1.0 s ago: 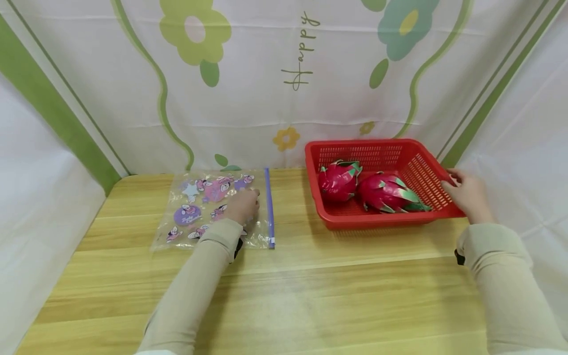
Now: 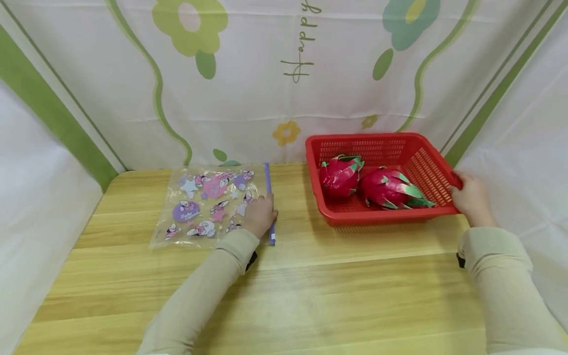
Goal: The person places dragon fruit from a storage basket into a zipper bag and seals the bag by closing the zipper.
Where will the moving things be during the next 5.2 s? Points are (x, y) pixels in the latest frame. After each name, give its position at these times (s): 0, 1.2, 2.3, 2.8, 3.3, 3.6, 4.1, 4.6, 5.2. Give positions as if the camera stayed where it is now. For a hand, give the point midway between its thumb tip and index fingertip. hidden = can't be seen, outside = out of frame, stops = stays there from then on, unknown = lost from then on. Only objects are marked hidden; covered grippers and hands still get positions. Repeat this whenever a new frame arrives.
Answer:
clear zipper bag with cartoon print: (216, 205) (214, 202) (209, 198) (210, 195) (207, 196) stops
left hand: (273, 206) (264, 212) (257, 199) (256, 197) stops
right hand: (458, 177) (458, 177) (457, 176) (458, 176) (457, 177) (456, 176) (446, 164) (403, 177) (385, 185)

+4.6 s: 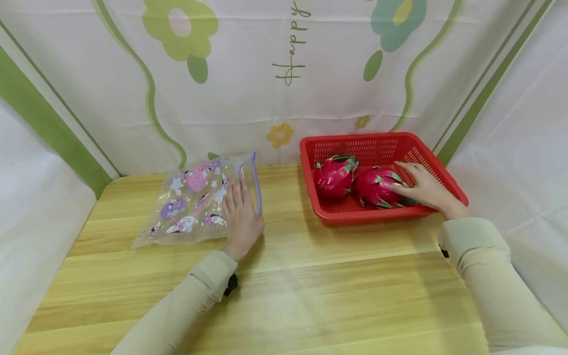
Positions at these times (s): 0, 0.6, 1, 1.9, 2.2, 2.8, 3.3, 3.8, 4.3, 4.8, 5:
dragon fruit with long green leaves: (382, 187) (380, 187) (380, 187) (379, 187) (379, 186) (381, 179) (392, 162) (377, 148) (333, 148) (300, 160) (291, 168)
right hand: (396, 176) (379, 185) (378, 187) (378, 186) (378, 186) (382, 177) (395, 162) (381, 146) (339, 147) (306, 160) (295, 167)

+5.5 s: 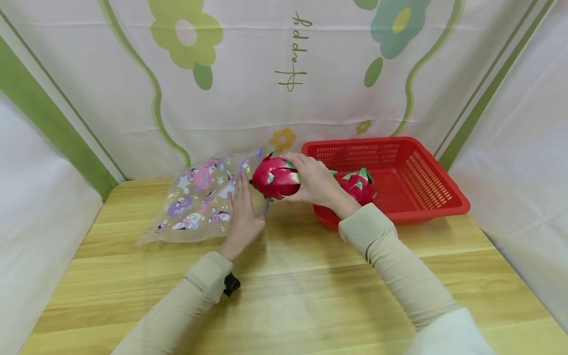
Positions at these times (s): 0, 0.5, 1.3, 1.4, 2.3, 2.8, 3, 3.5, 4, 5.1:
dragon fruit with long green leaves: (279, 178) (270, 185) (266, 190) (266, 191) (262, 196) (266, 196) (265, 196) (262, 197) (258, 195) (256, 194)
right hand: (279, 178) (270, 186) (261, 194) (260, 195) (255, 202) (278, 192) (277, 193) (271, 197) (265, 195) (272, 183)

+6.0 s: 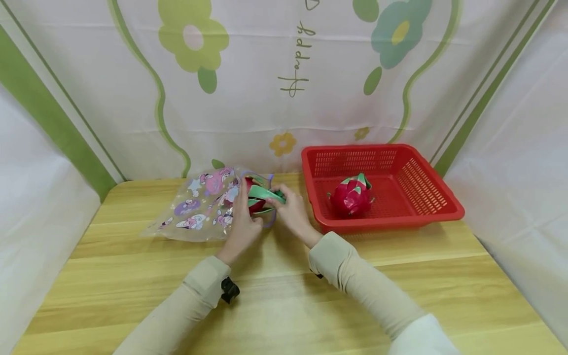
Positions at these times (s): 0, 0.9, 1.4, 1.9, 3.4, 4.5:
right hand: (267, 196) (270, 192) (268, 194) (267, 196) (305, 182) (345, 194)

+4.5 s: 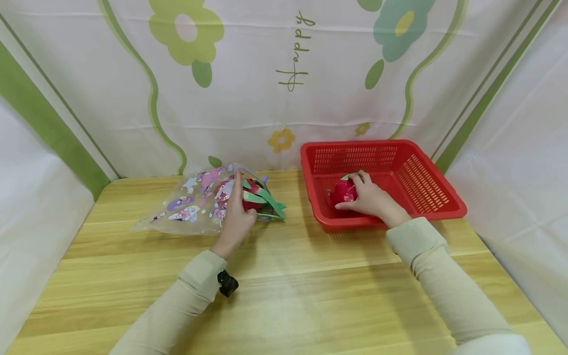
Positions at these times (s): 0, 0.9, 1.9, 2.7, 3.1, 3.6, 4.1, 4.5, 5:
dragon fruit with short green leaves: (349, 193) (353, 189) (356, 188) (358, 163) (334, 169) (307, 193) (287, 200) (275, 197) (267, 192)
right hand: (345, 192) (358, 185) (361, 183) (371, 157) (344, 162) (316, 184) (294, 193) (280, 193) (268, 190)

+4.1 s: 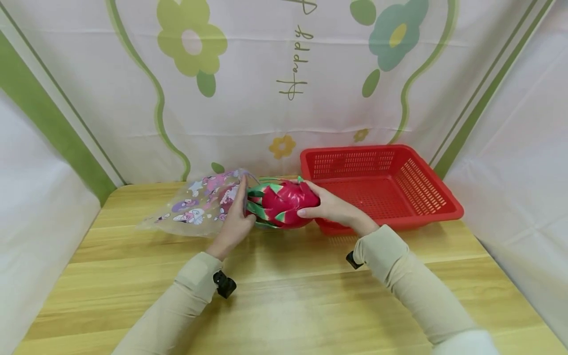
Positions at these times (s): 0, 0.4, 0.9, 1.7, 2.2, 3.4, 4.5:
dragon fruit with short green leaves: (288, 203) (277, 201) (268, 196) (264, 195) (262, 194) (256, 188) (261, 189)
left hand: (248, 196) (251, 194) (249, 187) (249, 190) (250, 190) (248, 189) (239, 182)
right hand: (294, 196) (281, 197) (270, 194) (266, 196) (266, 194) (260, 188) (271, 189)

